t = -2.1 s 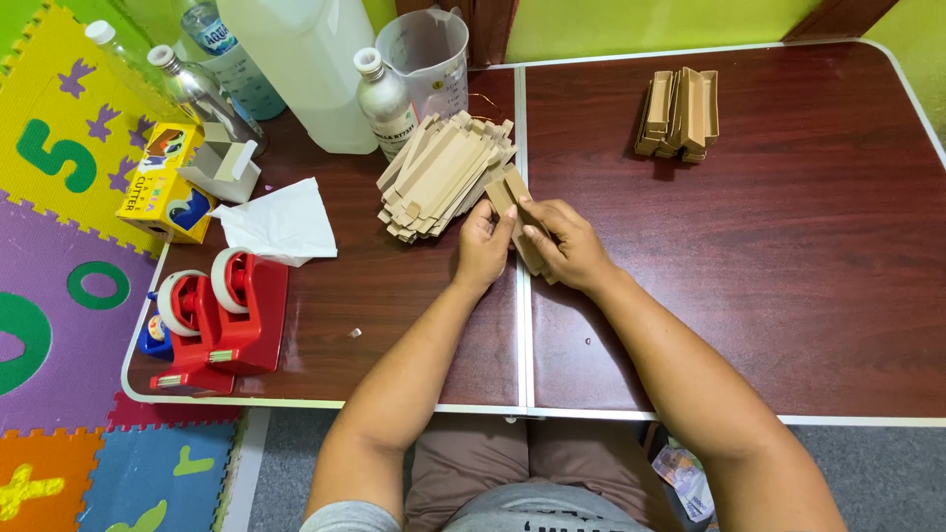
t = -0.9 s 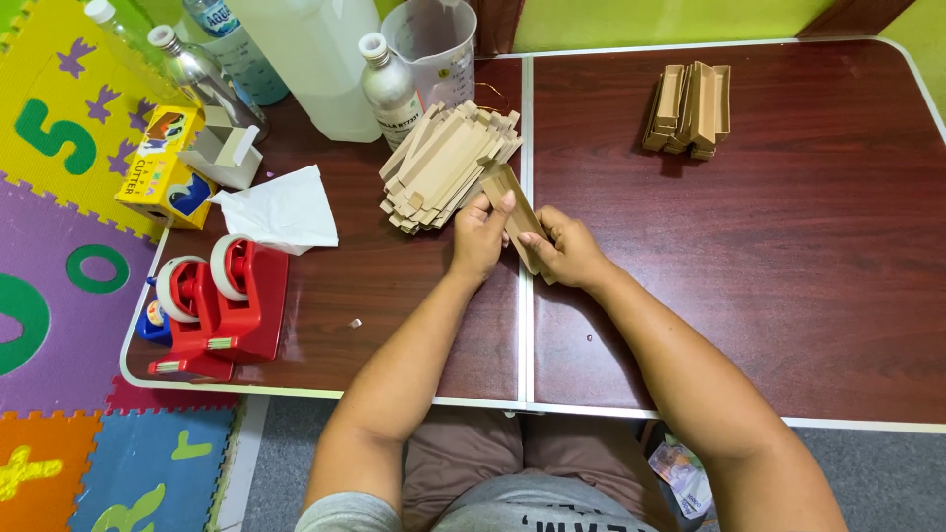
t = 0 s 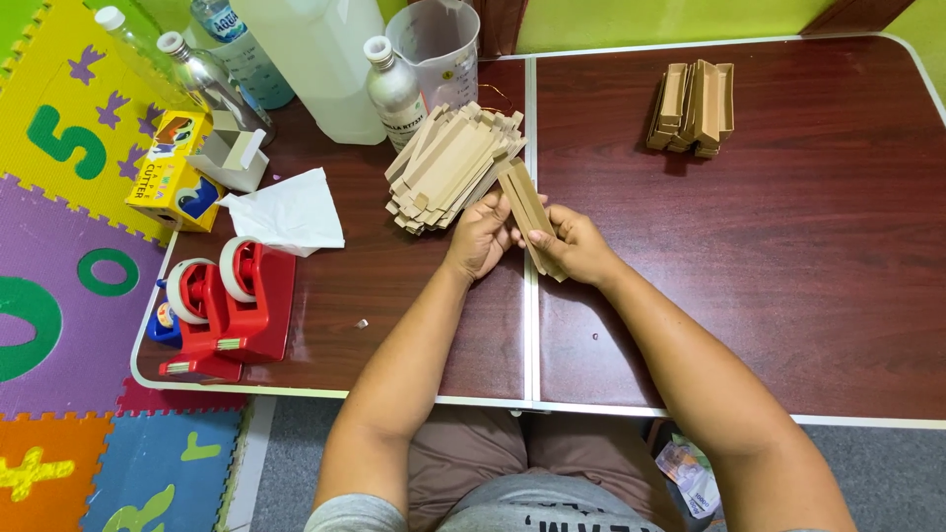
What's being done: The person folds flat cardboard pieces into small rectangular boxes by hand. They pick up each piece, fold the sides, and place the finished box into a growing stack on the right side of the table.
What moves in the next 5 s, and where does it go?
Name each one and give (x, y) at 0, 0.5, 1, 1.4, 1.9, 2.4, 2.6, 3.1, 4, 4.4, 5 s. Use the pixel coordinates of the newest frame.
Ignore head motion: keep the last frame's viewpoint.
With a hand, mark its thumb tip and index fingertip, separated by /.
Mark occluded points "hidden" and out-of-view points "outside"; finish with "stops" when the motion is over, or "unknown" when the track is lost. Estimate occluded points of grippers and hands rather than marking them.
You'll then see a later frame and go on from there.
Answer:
brown cardboard box piece: (531, 217) (519, 220) (517, 221) (519, 221) (515, 220) (515, 222) (513, 221) (513, 221) (506, 212) (509, 215) (507, 202)
left hand: (512, 187)/(526, 189) (517, 196)/(512, 202) (514, 198)/(514, 204) (511, 195)/(512, 201) (508, 198)/(512, 207) (506, 196)/(514, 204) (502, 194)/(514, 199) (499, 195)/(508, 200) (488, 194)/(496, 189) (489, 193)/(497, 191) (498, 189)/(507, 177)
right hand: (527, 230)/(527, 229) (526, 236)/(524, 235) (528, 241)/(524, 234) (527, 236)/(521, 227) (528, 237)/(519, 229) (527, 239)/(517, 228) (525, 240)/(515, 228) (525, 240)/(515, 229) (529, 235)/(515, 203) (518, 255)/(516, 204) (532, 230)/(520, 202)

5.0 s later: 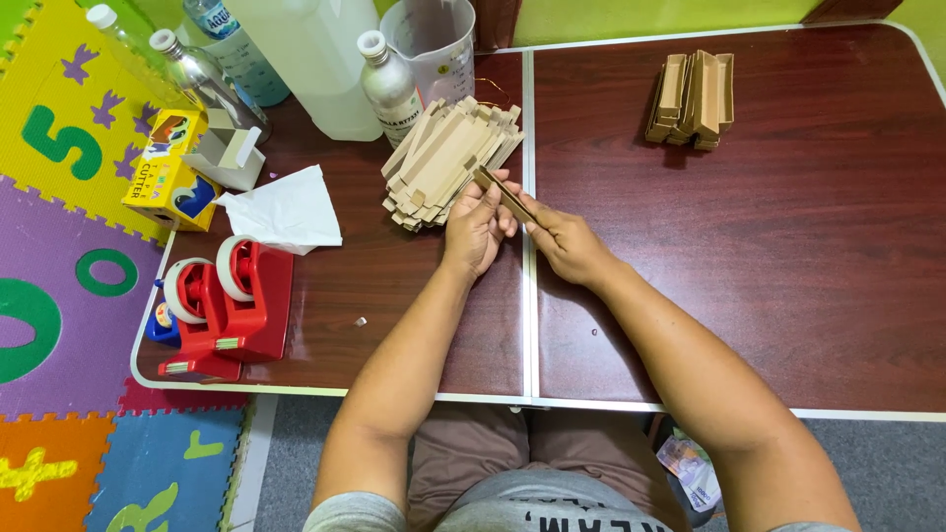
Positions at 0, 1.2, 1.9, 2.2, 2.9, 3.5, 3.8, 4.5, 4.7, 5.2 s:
brown cardboard box piece: (506, 197) (494, 186) (491, 181) (489, 178) (504, 183) (495, 179) stops
right hand: (531, 225)/(518, 196) (532, 220)/(531, 210) (533, 226)/(541, 208) (527, 228)/(537, 216) (548, 219)/(547, 211) (539, 226)/(544, 220) (534, 227)/(545, 213) (529, 218)/(530, 212) (526, 221)/(527, 213) (526, 227)/(526, 225)

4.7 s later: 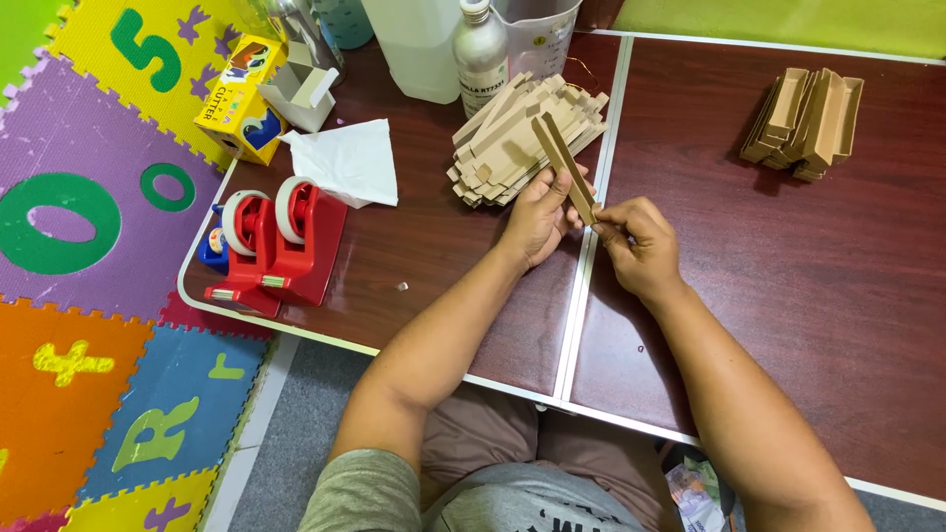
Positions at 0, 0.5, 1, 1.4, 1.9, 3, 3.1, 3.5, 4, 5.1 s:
brown cardboard box piece: (565, 168) (570, 169) (602, 182) (618, 203) (618, 206) (611, 214) stops
left hand: (563, 168)/(580, 172) (567, 169)/(587, 174) (581, 181)/(598, 197) (597, 202)/(604, 216) (598, 203)/(602, 220) (613, 218)/(614, 227) (611, 218)/(610, 228) (612, 226)/(609, 233) (612, 226)/(607, 230) (604, 213)/(612, 219)
right hand: (593, 221)/(597, 213) (590, 226)/(590, 225) (621, 209)/(639, 179) (652, 196)/(661, 182) (652, 196)/(659, 184) (646, 193)/(655, 196) (645, 194)/(655, 194) (656, 198)/(660, 195) (657, 202)/(661, 188) (644, 195)/(648, 173)

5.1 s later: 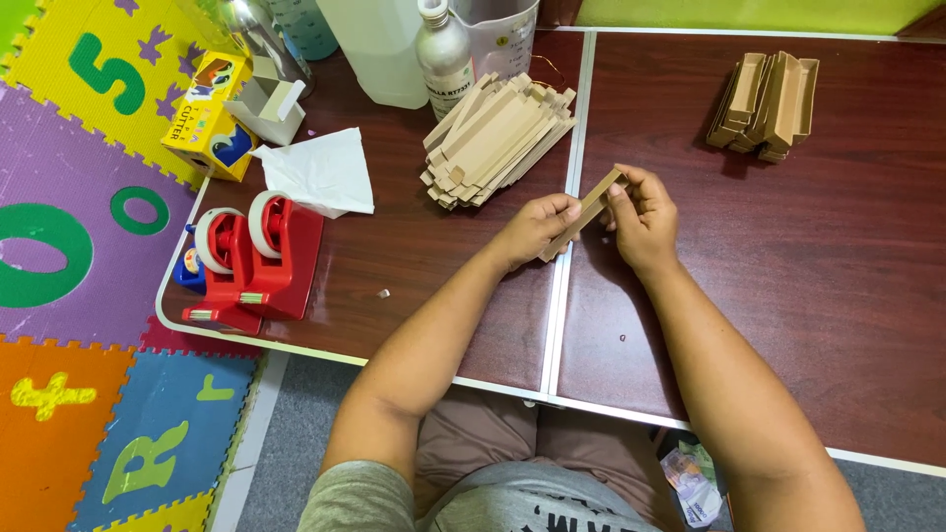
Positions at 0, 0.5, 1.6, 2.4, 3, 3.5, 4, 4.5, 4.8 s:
brown cardboard box piece: (582, 211) (549, 173) (538, 184) (536, 189) (550, 177) (548, 170) (548, 167) (529, 197) (525, 196)
left hand: (579, 207)/(588, 212) (543, 173)/(554, 164) (489, 144)/(493, 128) (497, 163)/(499, 151) (503, 157)/(505, 146) (550, 182)/(546, 165) (556, 190)/(556, 177) (497, 149)/(500, 142) (496, 159)/(498, 140)
right hand: (617, 187)/(619, 165) (567, 231)/(583, 180) (558, 235)/(567, 231) (565, 224)/(569, 219) (583, 206)/(588, 204) (557, 230)/(569, 224) (560, 228)/(567, 224) (550, 245)/(559, 239) (550, 246)/(556, 237)

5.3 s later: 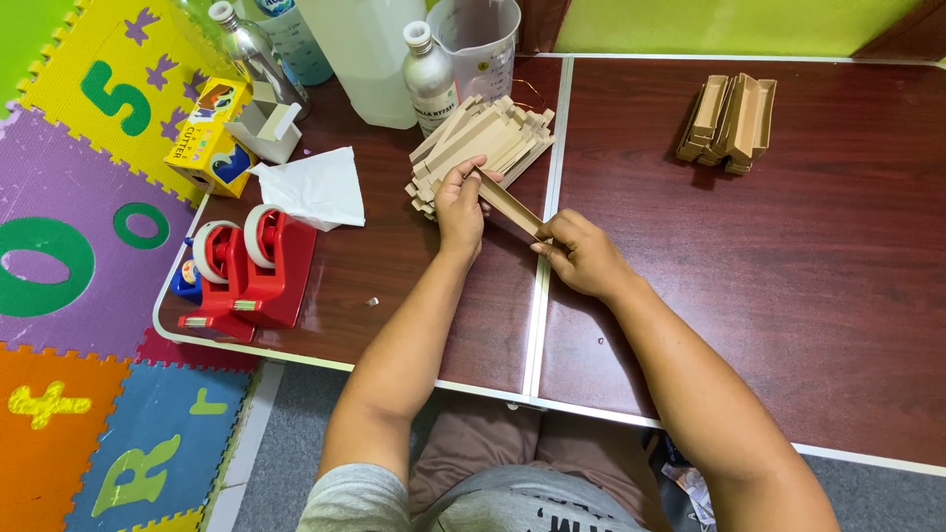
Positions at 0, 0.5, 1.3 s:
brown cardboard box piece: (508, 205) (516, 188) (521, 185)
left hand: (476, 177)/(482, 158) (481, 165)/(482, 145) (531, 186)/(539, 182)
right hand: (536, 248)/(538, 239) (548, 227)/(545, 220) (540, 236)/(551, 236)

